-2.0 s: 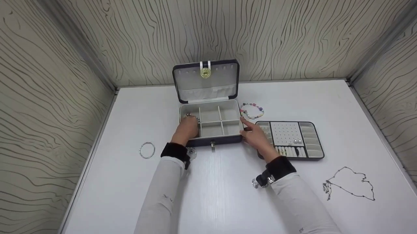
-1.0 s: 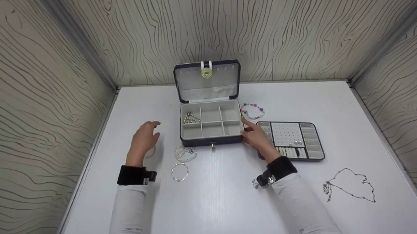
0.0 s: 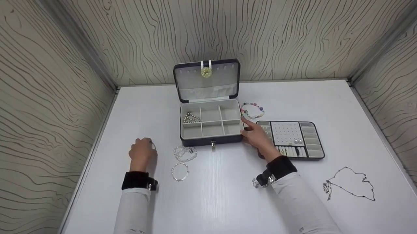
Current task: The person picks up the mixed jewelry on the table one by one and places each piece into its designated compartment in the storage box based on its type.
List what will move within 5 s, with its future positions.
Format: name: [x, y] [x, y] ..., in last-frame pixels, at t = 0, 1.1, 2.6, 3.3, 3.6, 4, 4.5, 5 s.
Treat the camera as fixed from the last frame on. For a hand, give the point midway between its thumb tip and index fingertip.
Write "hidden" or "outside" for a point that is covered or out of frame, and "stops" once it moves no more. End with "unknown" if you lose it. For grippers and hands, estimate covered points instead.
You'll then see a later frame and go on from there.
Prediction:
silver bangle: [150, 148] [173, 128] [193, 130] hidden hidden hidden hidden [192, 134]
left hand: [157, 153] [183, 131] [203, 137] [202, 139] [202, 138] [203, 140] [204, 139] [195, 134]

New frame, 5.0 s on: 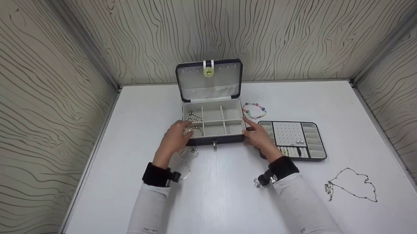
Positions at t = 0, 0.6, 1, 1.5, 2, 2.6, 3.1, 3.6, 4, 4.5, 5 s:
white beaded charm bracelet: [188, 153] [188, 153] [188, 153] [187, 153] [183, 149] [174, 142] [171, 132] [191, 122] [203, 119] [211, 120] [215, 126]
left hand: [197, 133] [182, 150] [181, 153] [180, 153] [177, 145] [171, 136] [168, 123] [188, 113] [206, 108] [214, 112] [216, 120]

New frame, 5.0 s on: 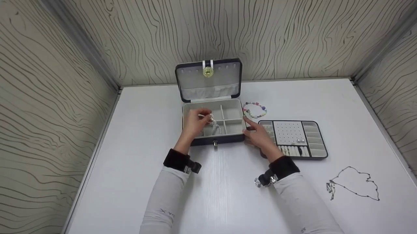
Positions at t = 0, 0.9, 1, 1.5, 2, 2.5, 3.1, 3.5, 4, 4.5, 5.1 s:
left hand: [216, 120] [216, 133] [216, 133] [218, 133] [220, 137] [222, 138] [193, 146] [182, 168] [181, 174] [181, 173] [186, 164]

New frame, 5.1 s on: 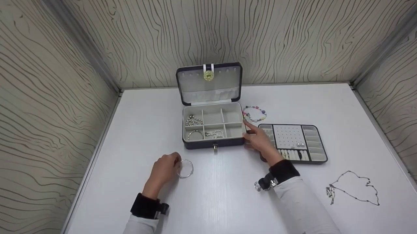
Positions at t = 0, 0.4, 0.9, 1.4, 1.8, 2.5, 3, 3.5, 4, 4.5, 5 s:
silver bangle: [185, 168] [188, 165] [197, 146] [204, 124] [206, 114] [209, 116] [210, 118] stops
left hand: [186, 167] [190, 163] [197, 146] [203, 127] [205, 117] [209, 121] [210, 122] [212, 123] stops

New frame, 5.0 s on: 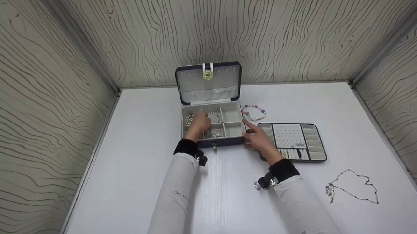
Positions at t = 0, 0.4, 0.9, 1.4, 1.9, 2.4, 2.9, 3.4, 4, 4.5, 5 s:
dark jewelry box with hinged lid: [211, 115] [211, 115] [211, 115] [211, 115] [211, 115] [211, 115] [210, 120] [209, 128] stops
left hand: [213, 123] [211, 119] [186, 125] [189, 133] [190, 133] [191, 135] [188, 138] [185, 145] stops
right hand: [248, 132] [248, 131] [248, 132] [248, 132] [248, 132] [248, 132] [247, 139] [247, 148] [262, 127] [261, 118] [259, 123]

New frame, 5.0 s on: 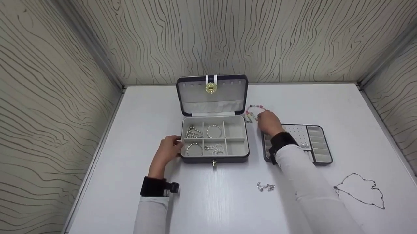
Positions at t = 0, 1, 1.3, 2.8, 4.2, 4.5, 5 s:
colorful beaded bracelet: [255, 113] [255, 113] [263, 106] [240, 118] [232, 132] stops
right hand: [264, 123] [267, 111] [275, 96] [249, 107] [237, 136] [236, 140] [237, 145]

